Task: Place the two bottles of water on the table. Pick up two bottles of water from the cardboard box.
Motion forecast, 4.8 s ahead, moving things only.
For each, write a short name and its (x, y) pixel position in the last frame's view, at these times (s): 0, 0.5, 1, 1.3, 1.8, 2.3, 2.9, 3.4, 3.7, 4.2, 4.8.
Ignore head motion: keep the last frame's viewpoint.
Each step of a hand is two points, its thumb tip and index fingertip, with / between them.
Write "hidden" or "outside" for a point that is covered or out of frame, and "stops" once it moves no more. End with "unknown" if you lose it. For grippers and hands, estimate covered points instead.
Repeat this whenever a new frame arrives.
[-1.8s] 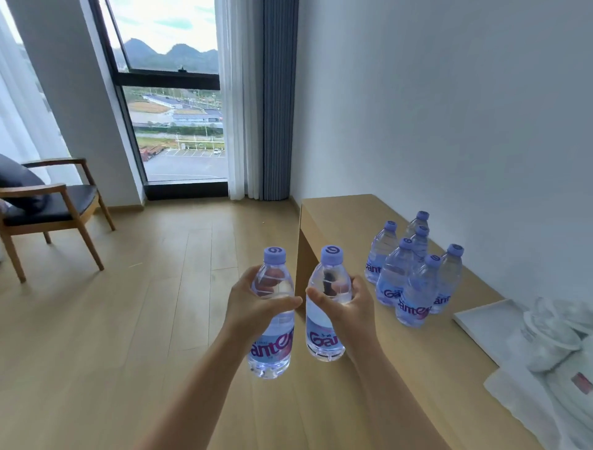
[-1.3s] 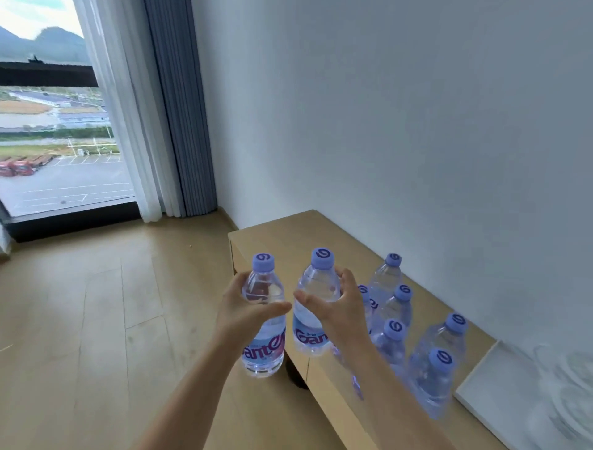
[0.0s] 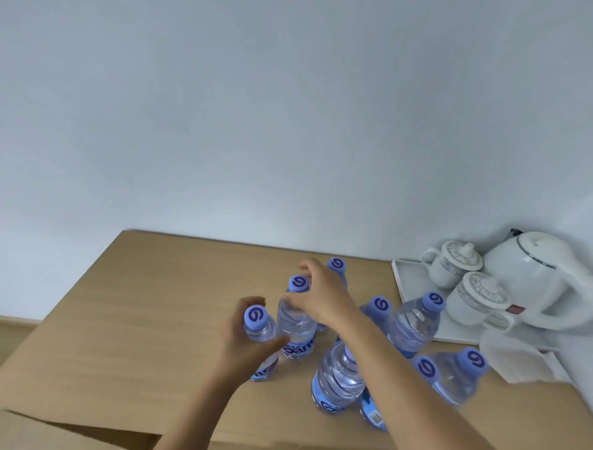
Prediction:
clear water bottle with purple cap: (261, 345) (350, 443) hidden hidden hidden hidden hidden hidden hidden hidden hidden
clear water bottle with purple cap: (296, 320) (387, 403) hidden hidden hidden hidden hidden hidden hidden hidden hidden
left hand: (288, 341)/(268, 306) outside/(574, 407) outside unknown
right hand: (279, 294)/(294, 270) (556, 441)/(556, 417) unknown

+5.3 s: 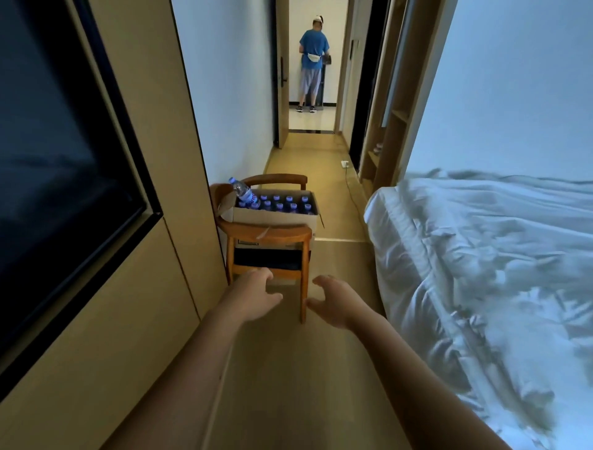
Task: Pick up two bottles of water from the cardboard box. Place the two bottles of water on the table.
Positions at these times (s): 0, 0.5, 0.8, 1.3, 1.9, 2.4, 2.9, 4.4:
clear water bottle with purple cap: (244, 192) (244, 192) (244, 192) (244, 192) (245, 192) (250, 178) (252, 180) (404, 257)
clear water bottle with purple cap: hidden (280, 211) (280, 211) (280, 211) (280, 211) (280, 212) (282, 204) (418, 269)
left hand: (283, 290)/(274, 270) (270, 205)/(263, 199) (264, 182)/(260, 180) (250, 185)/(247, 185) (247, 184)/(235, 189) (253, 170)/(245, 172) (256, 174)/(248, 172) (418, 254)/(430, 248)
right hand: (304, 298)/(307, 279) (284, 207)/(282, 203) (278, 189)/(279, 187) (275, 190)/(279, 190) (275, 199)/(279, 201) (280, 211)/(279, 210) (278, 205)/(281, 204) (443, 257)/(448, 258)

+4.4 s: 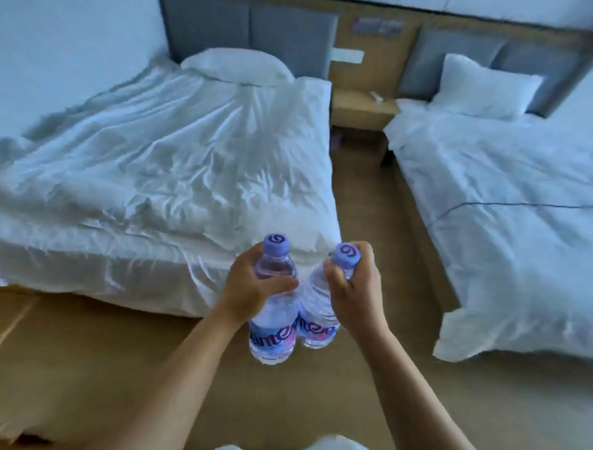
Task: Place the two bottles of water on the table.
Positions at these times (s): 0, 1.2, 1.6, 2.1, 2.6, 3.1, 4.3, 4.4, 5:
clear water bottle with purple cap: (273, 301) outside outside outside outside outside outside outside outside
clear water bottle with purple cap: (325, 299) outside outside outside outside outside outside outside outside
left hand: (297, 286)/(288, 264) outside outside outside outside outside outside outside outside
right hand: (327, 263)/(338, 260) outside outside outside outside outside outside outside outside

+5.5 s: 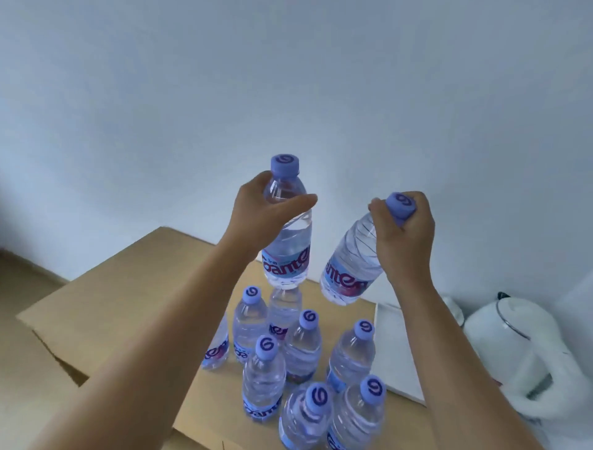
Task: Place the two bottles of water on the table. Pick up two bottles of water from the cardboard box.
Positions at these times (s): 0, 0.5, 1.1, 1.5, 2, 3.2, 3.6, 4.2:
clear water bottle with purple cap: (286, 225) (325, 262) (324, 283) (327, 294) hidden hidden hidden hidden
clear water bottle with purple cap: (361, 252) (355, 286) (351, 299) (355, 308) hidden hidden hidden hidden
left hand: (311, 197)/(298, 190) (345, 266)/(350, 256) (334, 277)/(348, 273) (382, 280)/(390, 271) outside unknown
right hand: (375, 202)/(388, 206) (355, 270)/(366, 270) (351, 289)/(360, 285) (393, 291)/(407, 283) unknown

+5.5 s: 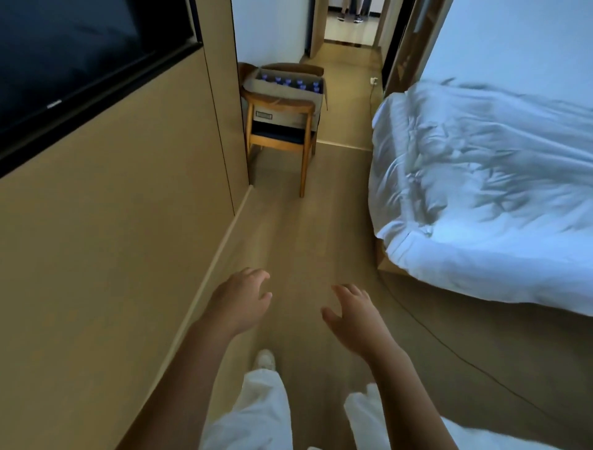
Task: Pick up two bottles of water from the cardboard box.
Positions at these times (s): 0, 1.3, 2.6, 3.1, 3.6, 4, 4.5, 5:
clear water bottle with purple cap: hidden (305, 44) (302, 73) (300, 34) (284, 27) (285, 26) (290, 27) (283, 21)
clear water bottle with purple cap: hidden (300, 87) (300, 87) (300, 82) (300, 77) (300, 93) (298, 67) (285, 32)
left hand: (270, 288)/(268, 269) (290, 73)/(288, 71) (291, 70)/(288, 73) (303, 65)/(291, 64) (288, 48)/(276, 46) (289, 47)/(275, 45) (293, 43)/(280, 51) (285, 39)/(272, 43)
right hand: (321, 305)/(331, 279) (310, 79)/(312, 75) (300, 89)/(299, 90) (299, 50)/(299, 53) (297, 70)/(300, 73) (295, 88)/(299, 89) (294, 64)/(295, 61) (278, 23)/(278, 24)

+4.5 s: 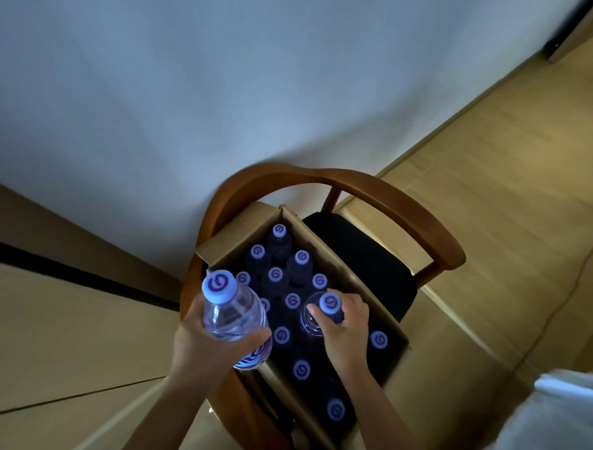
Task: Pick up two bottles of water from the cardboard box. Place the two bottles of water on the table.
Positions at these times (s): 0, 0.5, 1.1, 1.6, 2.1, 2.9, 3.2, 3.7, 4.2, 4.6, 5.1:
clear water bottle with purple cap: (237, 322) outside hidden hidden hidden hidden hidden hidden hidden hidden hidden
clear water bottle with purple cap: (322, 314) (130, 411) hidden hidden hidden hidden hidden hidden hidden hidden hidden
left hand: (265, 337)/(238, 299) outside/(56, 419) unknown
right hand: (308, 305)/(319, 294) (70, 394)/(93, 382) unknown

